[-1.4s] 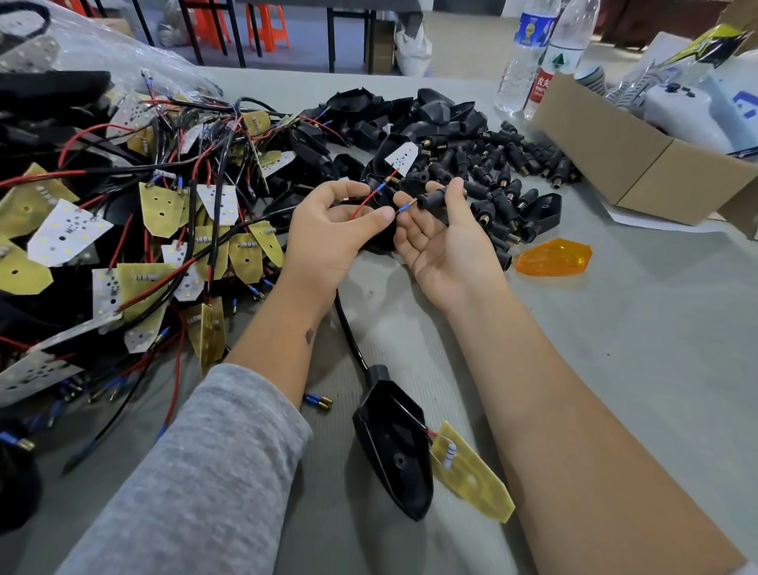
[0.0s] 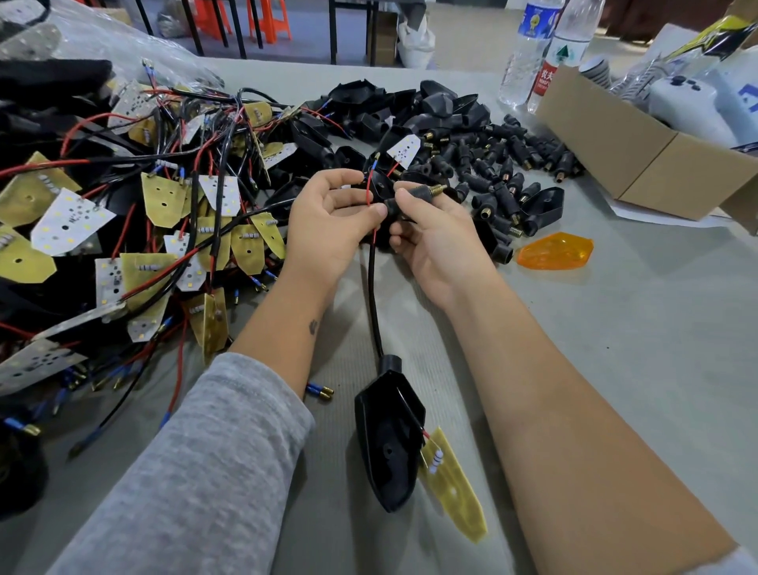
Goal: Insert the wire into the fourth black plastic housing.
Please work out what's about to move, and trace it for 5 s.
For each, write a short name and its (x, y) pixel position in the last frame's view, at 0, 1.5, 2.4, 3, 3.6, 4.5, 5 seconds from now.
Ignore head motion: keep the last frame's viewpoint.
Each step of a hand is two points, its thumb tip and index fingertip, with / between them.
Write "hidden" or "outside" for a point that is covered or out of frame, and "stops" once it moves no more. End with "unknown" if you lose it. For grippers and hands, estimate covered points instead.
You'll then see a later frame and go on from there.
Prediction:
black plastic housing: (388, 436) (375, 398) (374, 396) (374, 396) (371, 408) stops
LED board with wire: (454, 484) (372, 469) (372, 466) (375, 466) (379, 481) (385, 474) (374, 476)
left hand: (382, 211)/(363, 179) (368, 194)/(379, 195) (382, 201)/(385, 204) (385, 208)/(389, 207) (377, 190)/(388, 212) (381, 191)/(387, 200) (382, 196)/(382, 214)
right hand: (397, 192)/(394, 188) (455, 185)/(421, 179) (455, 182)/(420, 176) (429, 184)/(414, 189) (419, 181)/(408, 192) (413, 180)/(406, 186) (410, 182)/(403, 185)

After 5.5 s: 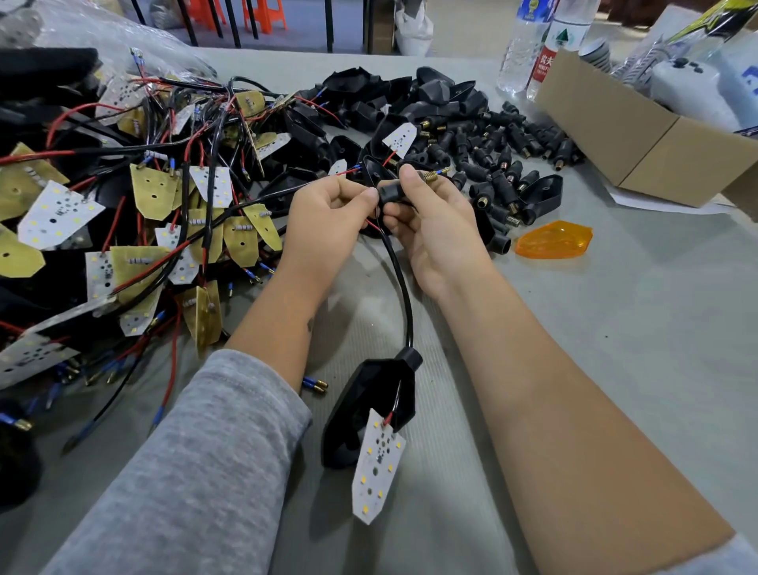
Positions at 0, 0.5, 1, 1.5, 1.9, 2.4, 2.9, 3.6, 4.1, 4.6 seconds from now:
black plastic housing: (368, 397) (370, 394) (368, 397) (373, 404) (371, 402) (373, 404) (372, 406) (371, 379) (367, 372) (367, 354)
LED board with wire: (378, 466) (384, 458) (378, 463) (408, 452) (404, 450) (418, 447) (421, 448) (422, 417) (422, 403) (415, 393)
black threaded mounting stem: (394, 191) (399, 187) (394, 192) (401, 184) (407, 186) (422, 179) (409, 195) (420, 190) (408, 192) (409, 198)
left hand: (370, 190)/(376, 201) (367, 193)/(377, 198) (371, 196)/(379, 192) (380, 186)/(379, 193) (388, 203)/(390, 201) (395, 200)/(400, 208) (391, 210)/(400, 217) (395, 216)/(404, 220) (399, 213)/(394, 214) (397, 215)/(391, 182)
right hand: (398, 170)/(402, 178) (406, 169)/(407, 178) (398, 173)/(404, 183) (410, 166)/(406, 172) (417, 168)/(411, 171) (434, 158)/(421, 160) (407, 169)/(399, 176) (426, 161)/(420, 168) (407, 163)/(409, 186) (404, 171)/(404, 186)

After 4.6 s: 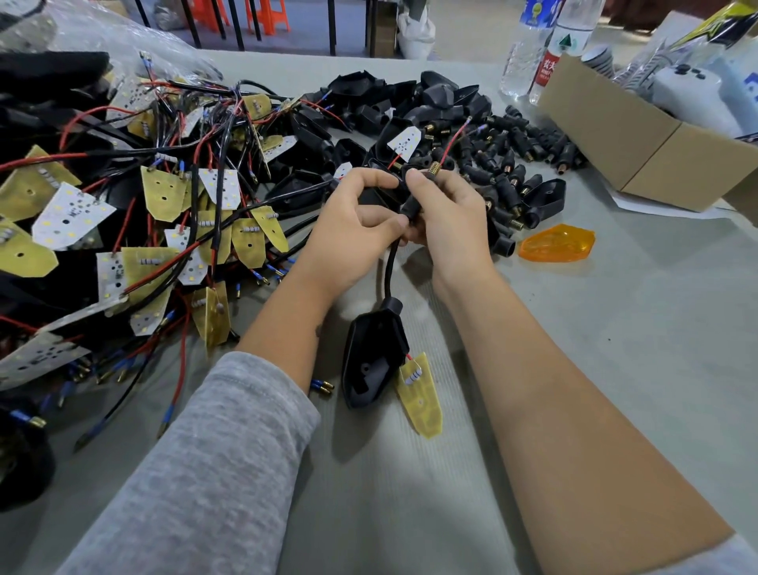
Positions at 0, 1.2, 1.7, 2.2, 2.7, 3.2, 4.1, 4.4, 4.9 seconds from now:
black plastic housing: (372, 356) (380, 313) (375, 291) (378, 280) (379, 278) (375, 255) (386, 226) (383, 217) (370, 210)
LED board with wire: (419, 395) (417, 352) (410, 325) (407, 316) (405, 313) (388, 285) (369, 248) (373, 230) (367, 213)
black threaded mounting stem: (415, 202) (418, 201) (427, 187) (415, 197) (414, 202) (431, 191) (444, 165) (420, 174) (422, 167)
left hand: (402, 218)/(396, 186) (405, 222)/(391, 205) (393, 226)/(397, 208) (398, 217)/(392, 196) (403, 222)/(391, 200) (415, 215)/(396, 184) (376, 231)/(375, 182) (361, 180)/(381, 179) (344, 174)/(379, 186)
right hand: (410, 175)/(409, 190) (411, 180)/(407, 184) (434, 164)/(428, 164) (416, 171)/(409, 170) (406, 179)/(399, 183) (441, 162)/(435, 169) (423, 180)/(427, 167) (401, 186)/(410, 172) (372, 211)/(386, 175)

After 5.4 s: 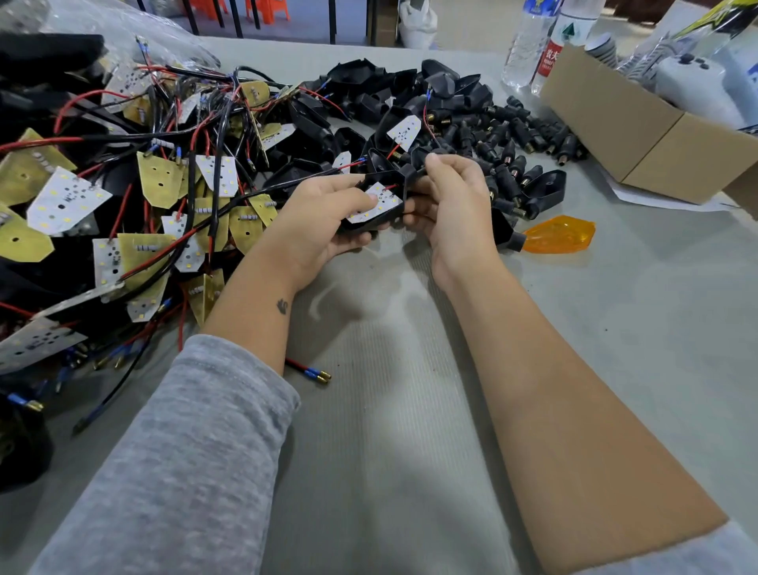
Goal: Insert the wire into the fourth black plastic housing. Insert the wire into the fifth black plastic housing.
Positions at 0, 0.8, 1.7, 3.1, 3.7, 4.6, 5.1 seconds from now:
black plastic housing: (379, 202) (368, 200) (363, 200) (350, 144) (248, 133) outside outside
LED board with wire: (375, 204) (368, 202) (364, 202) (345, 138) (246, 130) outside hidden
black threaded mounting stem: (422, 162) (463, 160) (432, 167) (425, 163) (336, 173) (224, 6) hidden
left hand: (372, 204)/(389, 191) (361, 204)/(386, 177) (358, 202)/(380, 173) (336, 155)/(338, 146) (326, 164)/(330, 153) outside outside
right hand: (426, 163)/(425, 165) (476, 148)/(464, 158) (462, 149)/(455, 153) (461, 161)/(482, 161) (420, 175)/(399, 214) (364, 149)/(372, 171) outside

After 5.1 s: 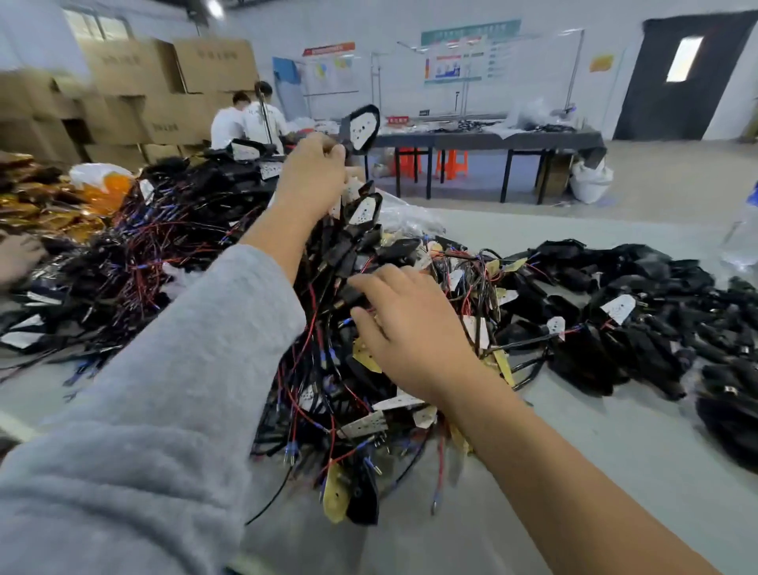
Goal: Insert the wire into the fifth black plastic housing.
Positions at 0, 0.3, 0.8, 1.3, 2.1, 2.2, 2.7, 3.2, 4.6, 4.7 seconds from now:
black plastic housing: (360, 128) (342, 194) (401, 229) stops
LED board with wire: (361, 128) (341, 194) (401, 229) stops
LED board with wire: hidden hidden hidden hidden (635, 363) (648, 363) (652, 356) (651, 369) (727, 389) (739, 384)
left hand: (336, 148)/(346, 156) (330, 215)/(329, 186) (544, 309)/(556, 313) (534, 358)/(547, 341) (619, 363)/(622, 358) (625, 365)/(626, 358) (610, 360)/(583, 379) (614, 372)/(605, 358) (592, 379)/(575, 389) (564, 387)/(574, 394)
right hand: (354, 301)/(350, 272) (400, 334)/(390, 321) (577, 406)/(563, 389) (596, 382)/(579, 373) (702, 351)/(689, 357) (721, 354)/(706, 357) outside/(754, 357) (685, 355)/(669, 360) (683, 364)/(673, 360) (690, 364)/(680, 359)

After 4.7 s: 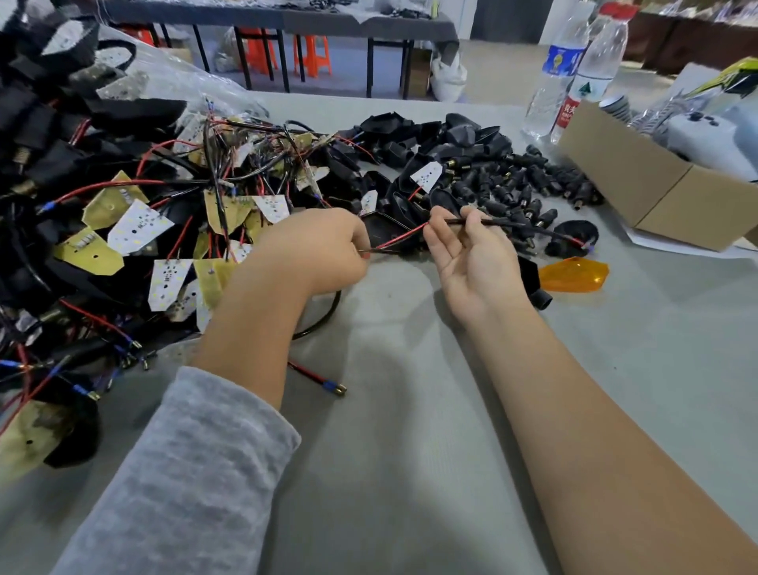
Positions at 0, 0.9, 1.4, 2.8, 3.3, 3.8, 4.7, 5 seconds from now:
LED board with wire: (500, 223) (533, 198) (529, 195) (504, 209) (499, 189) (499, 202) (605, 203) (530, 202)
black plastic housing: (531, 280) (531, 280) (531, 280) (531, 280) hidden hidden (475, 268) (457, 282)
left hand: (356, 256)/(367, 262) (411, 236)/(415, 232) (409, 236)/(414, 237) (432, 218)/(452, 250) (390, 202)/(373, 172) (384, 197)/(412, 206) (440, 253)/(452, 249) (461, 277)/(458, 253)
right hand: (470, 214)/(460, 210) (489, 202)/(464, 210) (464, 205)/(443, 214) (490, 192)/(486, 171) (524, 173)/(490, 183) (531, 191)/(505, 194) (539, 194)/(519, 208) (470, 199)/(474, 202)

